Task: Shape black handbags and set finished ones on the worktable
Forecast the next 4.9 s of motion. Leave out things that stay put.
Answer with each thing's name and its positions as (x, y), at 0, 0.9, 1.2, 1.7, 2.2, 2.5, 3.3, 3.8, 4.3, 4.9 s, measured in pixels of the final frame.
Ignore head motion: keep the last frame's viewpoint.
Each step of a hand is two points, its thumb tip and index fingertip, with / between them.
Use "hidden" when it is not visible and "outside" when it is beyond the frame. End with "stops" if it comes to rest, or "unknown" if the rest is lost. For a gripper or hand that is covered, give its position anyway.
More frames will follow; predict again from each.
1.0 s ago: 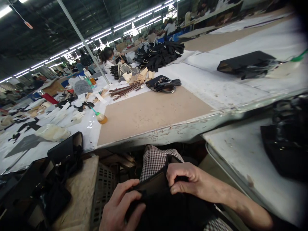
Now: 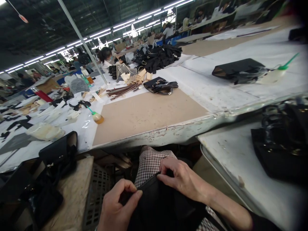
black handbag with gold hardware: (161, 205) (159, 206) (167, 193) (150, 191) (168, 207) (177, 205) (181, 200) (183, 202) (181, 201) (180, 202)
left hand: (140, 190)/(136, 195) (152, 189)/(152, 188) (148, 183)/(148, 187) (138, 179)/(144, 175) (132, 185)/(151, 170) (165, 182)/(167, 181) (169, 171)/(164, 173) stops
right hand: (160, 175)/(165, 177) (156, 186)/(150, 170) (168, 175)/(160, 158) (167, 209)/(166, 194) (205, 215)/(190, 189) (206, 210)/(195, 199) (202, 193)/(192, 183) (203, 191)/(193, 187) (203, 191)/(198, 198) (203, 189)/(197, 196)

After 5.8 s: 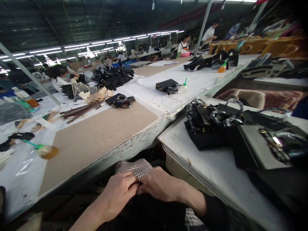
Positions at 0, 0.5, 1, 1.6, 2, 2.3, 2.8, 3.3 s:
black handbag with gold hardware: (147, 213) (150, 214) (134, 212) (141, 209) (142, 211) (143, 209) (140, 211) (141, 212)
left hand: (138, 183)/(142, 192) (139, 186)/(138, 194) (123, 203)/(125, 194) (134, 192)/(129, 198) (133, 196)/(128, 196) (135, 193)/(128, 195) (131, 201)/(129, 202) (131, 197)/(124, 205)
right hand: (140, 192)/(141, 191) (171, 207)/(160, 195) unknown

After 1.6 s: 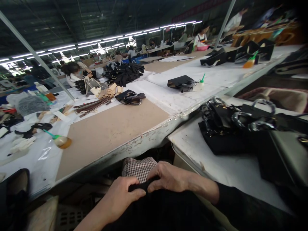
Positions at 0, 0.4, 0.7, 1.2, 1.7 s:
left hand: (145, 191)/(140, 196) (144, 195)/(139, 195) (146, 193)/(139, 194) (142, 201)/(139, 201) (142, 196)/(134, 204)

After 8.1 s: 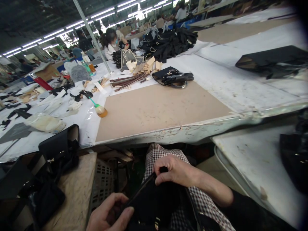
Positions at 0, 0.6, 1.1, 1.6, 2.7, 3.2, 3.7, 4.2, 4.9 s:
black handbag with gold hardware: (155, 207) (156, 210) (154, 214) (157, 217) (166, 229) (168, 211) outside outside outside
right hand: (155, 185)/(161, 181) (154, 184)/(159, 181) (154, 185)/(150, 178) (154, 188)/(153, 192) (159, 204)/(154, 191) unknown

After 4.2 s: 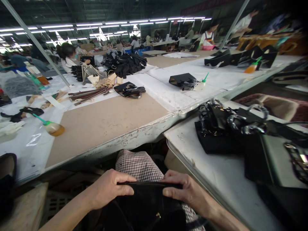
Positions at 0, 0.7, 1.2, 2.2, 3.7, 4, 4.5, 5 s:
black handbag with gold hardware: (147, 207) (148, 211) (145, 216) (163, 224) (184, 215) (184, 215) (176, 214) (170, 215)
left hand: (135, 192)/(139, 192) (137, 188)/(130, 200) (133, 193)/(131, 203) (139, 199)/(136, 204) (160, 202)/(158, 197) (161, 202)/(159, 195) (154, 198)/(153, 196) (148, 198)/(149, 199)
right hand: (164, 191)/(160, 192) (160, 188)/(160, 194) (153, 196)/(157, 203) outside/(173, 189) (204, 209)/(198, 208) (204, 209)/(196, 205) (195, 200)/(186, 201) (186, 196)/(180, 201)

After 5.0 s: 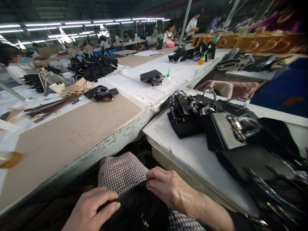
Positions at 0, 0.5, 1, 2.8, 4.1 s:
black handbag with gold hardware: (139, 210) (137, 215) (125, 220) (152, 213) outside
left hand: (118, 202)/(120, 202) (116, 206)/(118, 205) (110, 206)/(111, 212) unknown
right hand: (151, 186)/(149, 192) (148, 193)/(151, 198) (137, 196)/(133, 194) (126, 201)/(126, 193) (95, 206)/(101, 208)

